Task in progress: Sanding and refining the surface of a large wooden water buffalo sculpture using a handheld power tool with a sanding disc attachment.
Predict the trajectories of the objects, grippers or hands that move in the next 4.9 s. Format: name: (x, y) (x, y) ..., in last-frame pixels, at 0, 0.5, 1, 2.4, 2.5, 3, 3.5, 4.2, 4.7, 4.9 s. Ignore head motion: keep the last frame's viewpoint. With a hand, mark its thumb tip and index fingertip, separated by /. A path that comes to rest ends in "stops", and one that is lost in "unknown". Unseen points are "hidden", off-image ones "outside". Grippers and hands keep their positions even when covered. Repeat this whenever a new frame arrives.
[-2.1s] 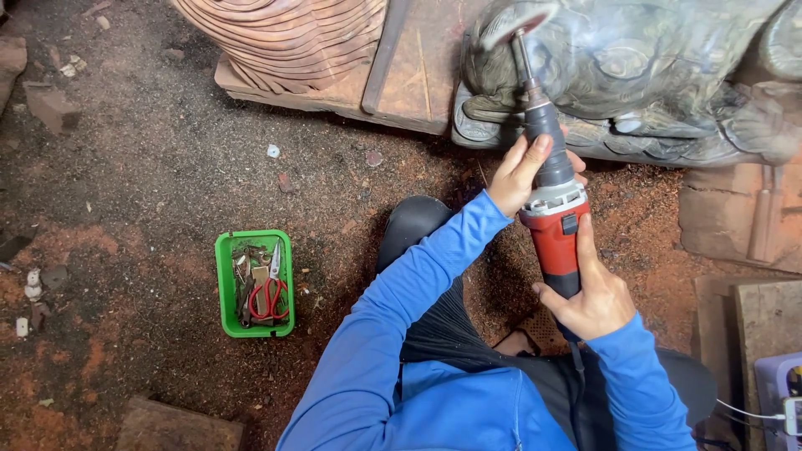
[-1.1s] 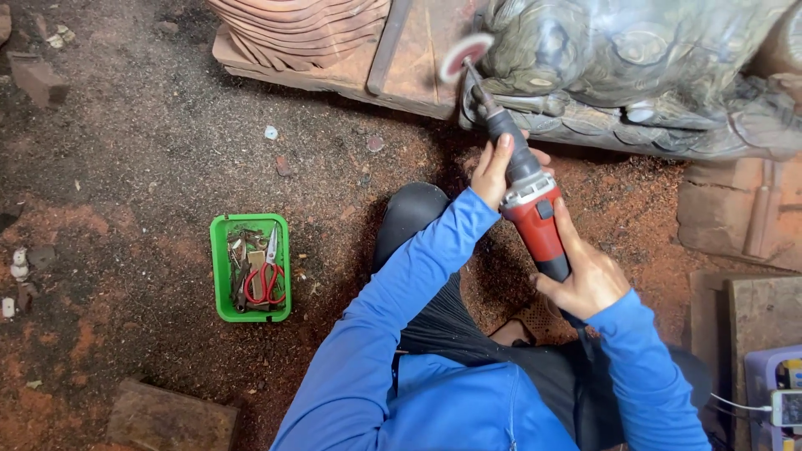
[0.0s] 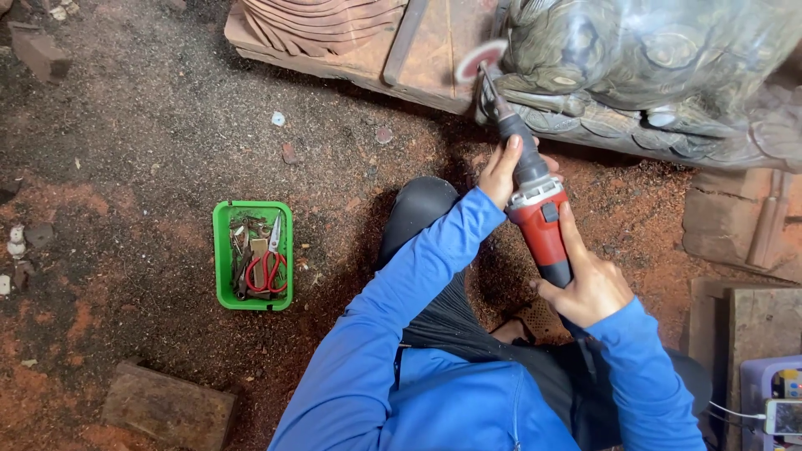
red and black grinder with sanding disc: (536, 197) (535, 232) (535, 226) (623, 149) (624, 148) (613, 144) (615, 175) (660, 138) (722, 136) (720, 179)
left hand: (517, 139)/(540, 142) (521, 178)/(542, 178) (514, 176)/(531, 176) (676, 78)/(639, 78) (684, 76)/(642, 78) (653, 64)/(618, 70) (652, 106)/(639, 119) (692, 60)/(668, 81) (780, 55)/(724, 75) (801, 110)/(748, 124)
right hand: (533, 285)/(566, 206) (526, 317)/(562, 242) (540, 312)/(563, 237) (591, 247)/(654, 164) (590, 248)/(653, 164) (588, 249)/(651, 158) (590, 281)/(648, 197) (622, 242)/(706, 161) (672, 237)/(765, 159) (661, 276)/(752, 204)

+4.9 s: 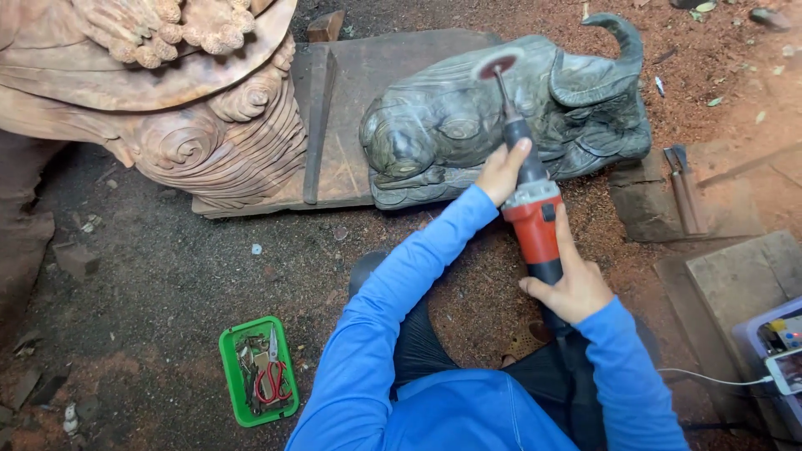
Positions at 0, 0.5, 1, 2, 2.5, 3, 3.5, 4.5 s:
red and black grinder with sanding disc: (531, 197) (533, 199) (561, 199) (548, 155) (539, 162) (542, 158) (542, 159) (544, 175)
left hand: (545, 140)/(543, 151) (550, 151)/(535, 153) (573, 152)/(558, 155) (550, 106)/(542, 118) (544, 116)/(533, 128) (543, 112)/(540, 122) (541, 112)/(541, 123) (546, 129)/(543, 135)
right hand: (521, 281)/(561, 206) (527, 284)/(564, 206) (565, 286)/(594, 204) (562, 241)/(582, 153) (552, 251)/(573, 162) (557, 249)/(570, 156) (557, 255)/(570, 158) (557, 272)/(572, 178)

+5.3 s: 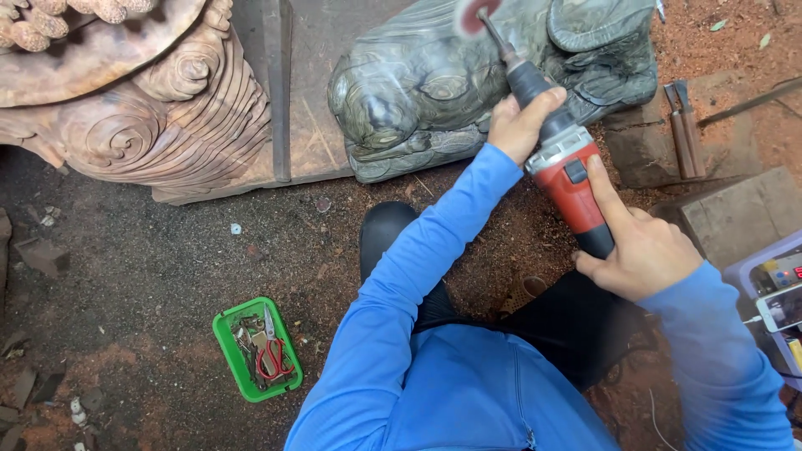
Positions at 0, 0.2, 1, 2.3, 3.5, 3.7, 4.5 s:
red and black grinder with sanding disc: (560, 152) (555, 152) (551, 166) (547, 164) (444, 156) (424, 163) (449, 203)
left hand: (562, 95)/(556, 98) (554, 95)/(546, 84) (547, 111)/(540, 95) (551, 110)/(540, 97) (432, 105)/(445, 99) (411, 114)/(427, 114) (428, 157)/(424, 133)
right hand: (580, 260)/(592, 158) (575, 260)/(587, 158) (575, 273)/(584, 177) (559, 267)/(579, 174) (479, 257)/(464, 158) (469, 261)/(445, 164) (493, 297)/(474, 204)

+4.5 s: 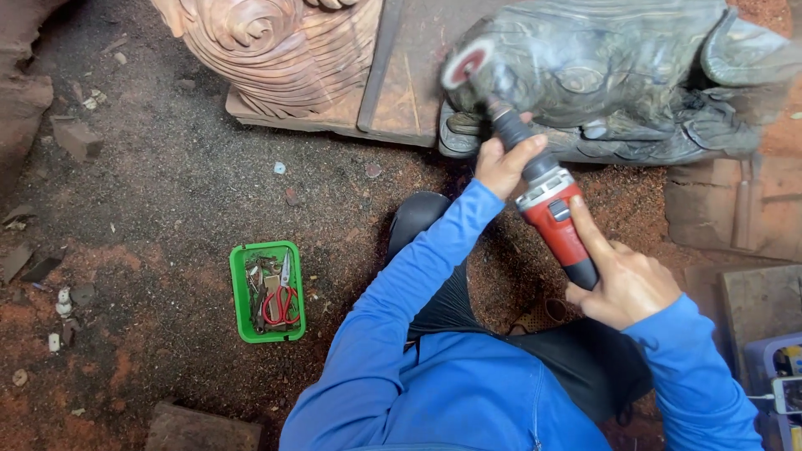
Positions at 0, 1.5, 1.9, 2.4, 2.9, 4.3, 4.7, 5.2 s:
red and black grinder with sanding disc: (546, 190) (719, 350) (667, 233) (623, 135) (626, 147) (608, 141) (596, 137) (591, 125)
left hand: (541, 140)/(534, 118) (576, 22)/outside (642, 165)/(644, 159) (640, 85)/(624, 99) (649, 93)/(642, 103) (634, 74)/(635, 93) (618, 69)/(618, 91) (609, 58)/(604, 85)
right hand: (569, 292)/(577, 197) (644, 404)/(662, 368) (610, 317)/(702, 259) (591, 227)/(662, 157) (591, 235)/(663, 170) (577, 237)/(641, 160) (565, 230)/(629, 157) (570, 219)/(628, 141)

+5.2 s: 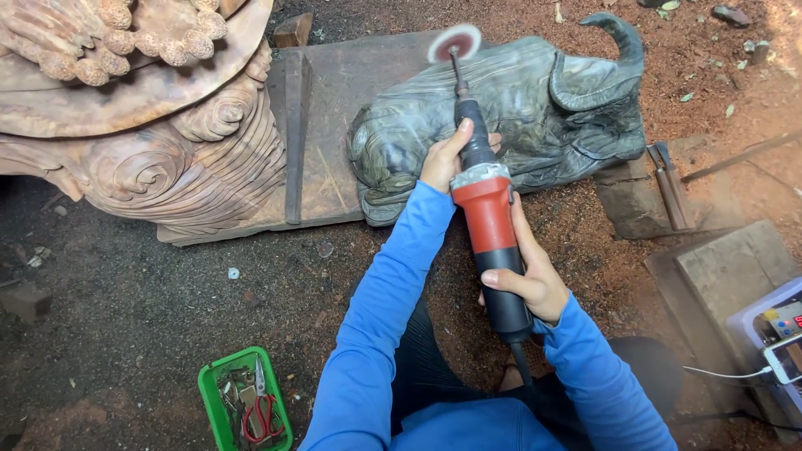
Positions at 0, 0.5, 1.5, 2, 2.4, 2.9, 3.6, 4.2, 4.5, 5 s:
red and black grinder with sanding disc: (481, 180) (481, 187) (457, 223) (443, 245) (431, 264) (426, 262) (367, 263) (333, 269) (365, 270) (408, 284)
left hand: (478, 119)/(487, 138) (479, 124)/(489, 142) (421, 164)/(461, 162) (418, 192)/(450, 187) (407, 216)/(437, 210) (401, 214)/(427, 210) (338, 219)/(368, 212) (308, 233)/(325, 222) (329, 221)/(369, 226) (368, 248)/(408, 236)
right hand: (483, 277)/(512, 190) (483, 282)/(511, 202) (624, 401)/(636, 408) (654, 404)/(656, 394) (799, 377)/outside (746, 321)/(751, 324) (735, 334)/(731, 331) (761, 295)/(772, 293) (602, 270)/(606, 279) (513, 323)/(499, 304)

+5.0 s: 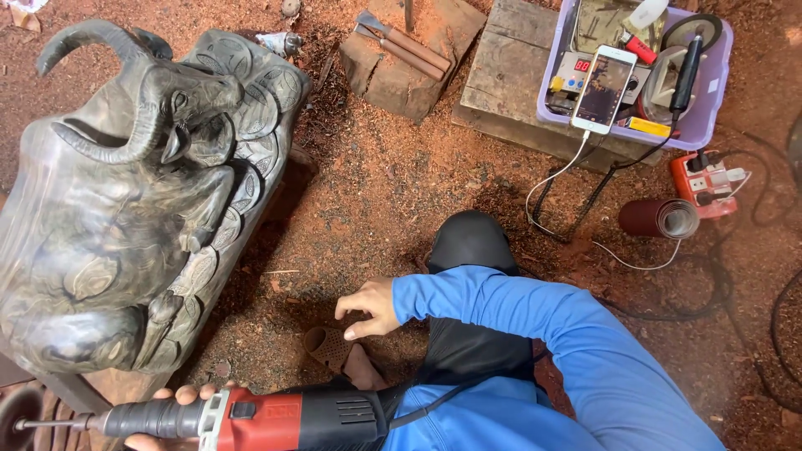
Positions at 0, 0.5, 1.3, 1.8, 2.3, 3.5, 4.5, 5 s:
red and black grinder with sanding disc: (218, 420) (247, 406) (238, 231) (264, 204) (261, 189) (251, 201) (197, 254) (292, 295)
left hand: (135, 447)/(161, 397) (159, 426)/(178, 373) (171, 184)/(200, 174) (182, 180)/(220, 158) (177, 176)/(213, 152) (168, 183)/(206, 156) (121, 230)/(162, 202) (164, 307)/(139, 274)
right hand: (349, 337)/(339, 319) (364, 435)/(300, 360) (328, 322)/(268, 244) (377, 278)/(293, 199) (379, 256)/(293, 171) (365, 271)/(274, 193) (295, 345)/(212, 264) (347, 389)/(328, 343)

